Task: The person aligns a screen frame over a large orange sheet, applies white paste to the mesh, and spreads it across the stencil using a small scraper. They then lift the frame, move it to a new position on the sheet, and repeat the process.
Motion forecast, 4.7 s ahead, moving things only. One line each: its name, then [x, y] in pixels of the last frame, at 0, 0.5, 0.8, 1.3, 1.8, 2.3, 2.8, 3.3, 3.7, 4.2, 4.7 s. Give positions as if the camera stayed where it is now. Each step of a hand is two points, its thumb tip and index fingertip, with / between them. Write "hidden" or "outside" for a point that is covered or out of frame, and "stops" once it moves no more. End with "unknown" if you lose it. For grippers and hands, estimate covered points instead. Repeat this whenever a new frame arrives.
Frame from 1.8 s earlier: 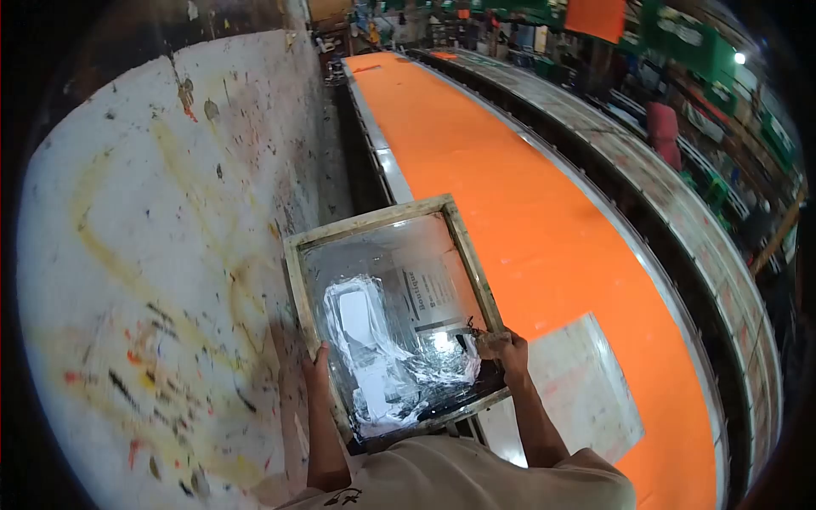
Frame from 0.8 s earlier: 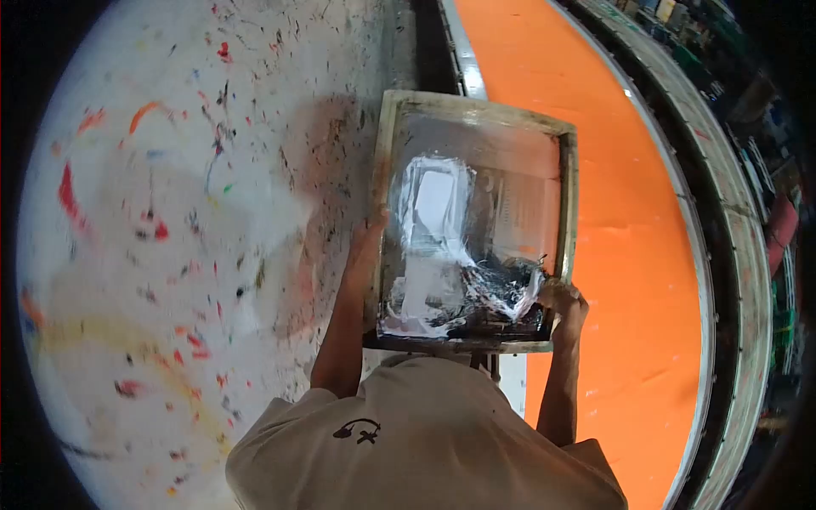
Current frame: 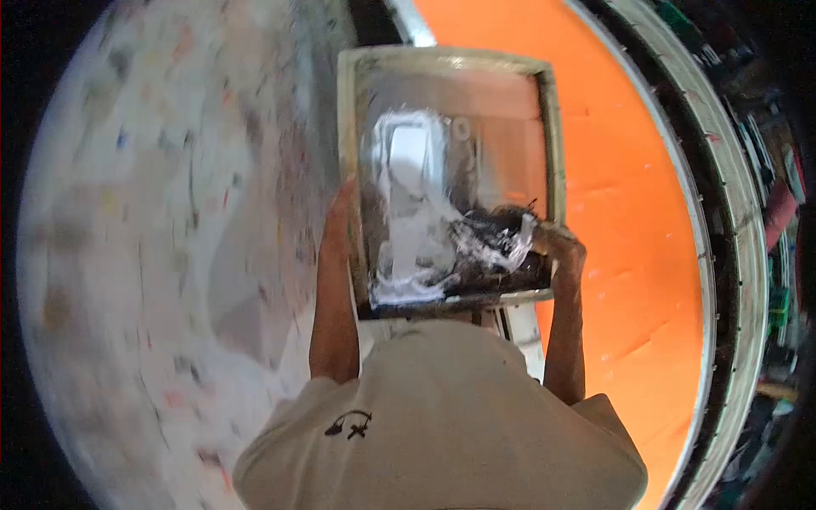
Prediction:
wooden screen printing frame: [453, 181] [450, 156] [427, 114] [362, 63] [316, 31] outside outside outside outside outside outside
small scraper: [539, 238] [534, 191] [514, 139] [430, 71] [371, 24] outside outside outside outside outside outside
left hand: [349, 182]/[368, 182] [355, 181]/[365, 183] [341, 148]/[352, 151] [305, 94]/[306, 98] [281, 57]/[278, 64] [280, 12]/[278, 18] [266, 15]/[266, 20] outside/[272, 2] outside outside outside
right hand: [558, 237]/[549, 230] [545, 189]/[539, 180] [522, 140]/[517, 131] [438, 66]/[438, 63] [375, 21]/[375, 19] outside outside outside outside outside outside

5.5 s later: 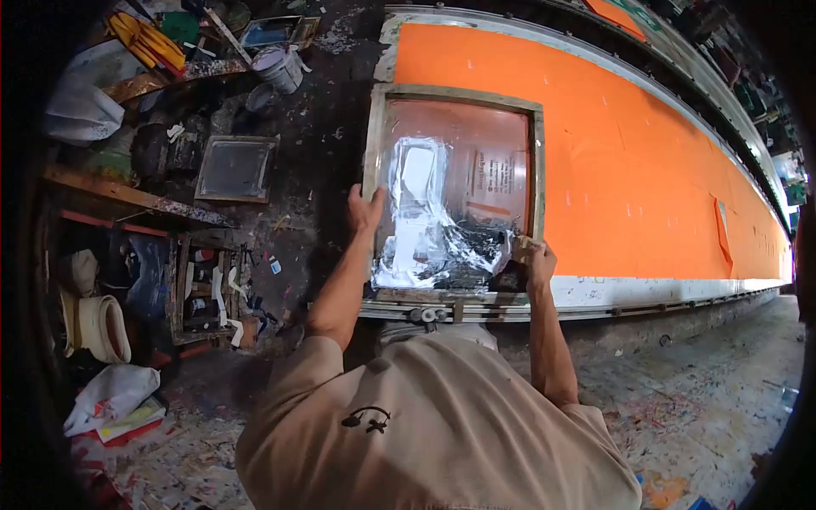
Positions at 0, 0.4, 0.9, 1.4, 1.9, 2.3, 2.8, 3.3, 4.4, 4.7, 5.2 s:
wooden screen printing frame: [454, 191] [449, 193] [443, 194] [438, 182] [440, 183] [461, 184] [546, 197] [538, 196] [550, 196] [600, 199] [612, 212]
small scraper: [520, 249] [515, 253] [504, 256] [409, 176] [407, 163] [526, 248] [595, 259] [567, 256] [579, 232] [638, 242] [644, 261]
left hand: [381, 187]/[368, 188] [378, 196]/[363, 190] [379, 211]/[364, 202] [378, 213]/[362, 205] [380, 214]/[367, 205] [393, 206]/[378, 197] [490, 220]/[472, 212] [487, 226]/[472, 216] [499, 216]/[482, 210] [560, 213]/[543, 206] [573, 234]/[564, 225]
right hand: [534, 244]/[527, 238] [528, 251]/[529, 239] [508, 254]/[513, 248] [416, 180]/[410, 172] [413, 171]/[407, 159] [545, 243]/[539, 240] [615, 257]/[604, 253] [570, 259]/[572, 249] [580, 237]/[580, 222] [651, 238]/[644, 238] [657, 257]/[651, 252]

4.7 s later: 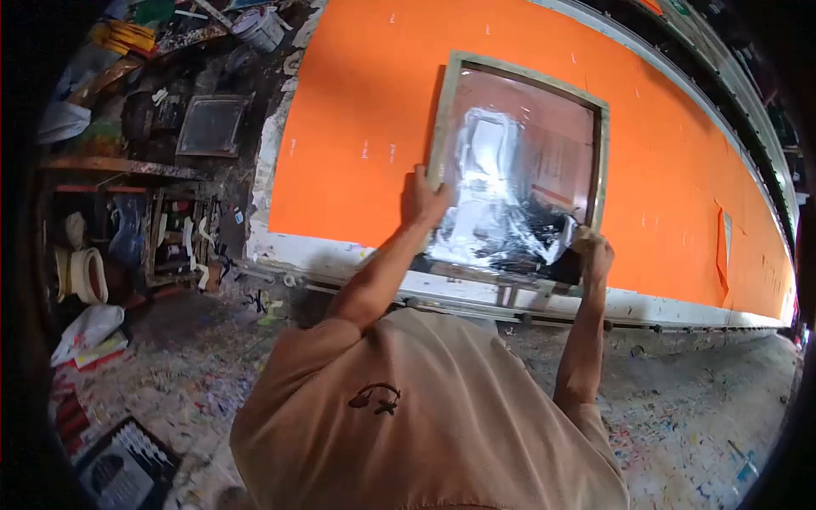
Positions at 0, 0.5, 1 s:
wooden screen printing frame: [515, 172] [541, 192] [537, 175]
small scraper: [576, 238] [588, 263] [513, 147]
left hand: [444, 185]/[426, 176] [469, 213]/[455, 201] [471, 210]/[452, 196]
right hand: [597, 237]/[587, 234] [607, 262]/[603, 254] [520, 157]/[511, 145]

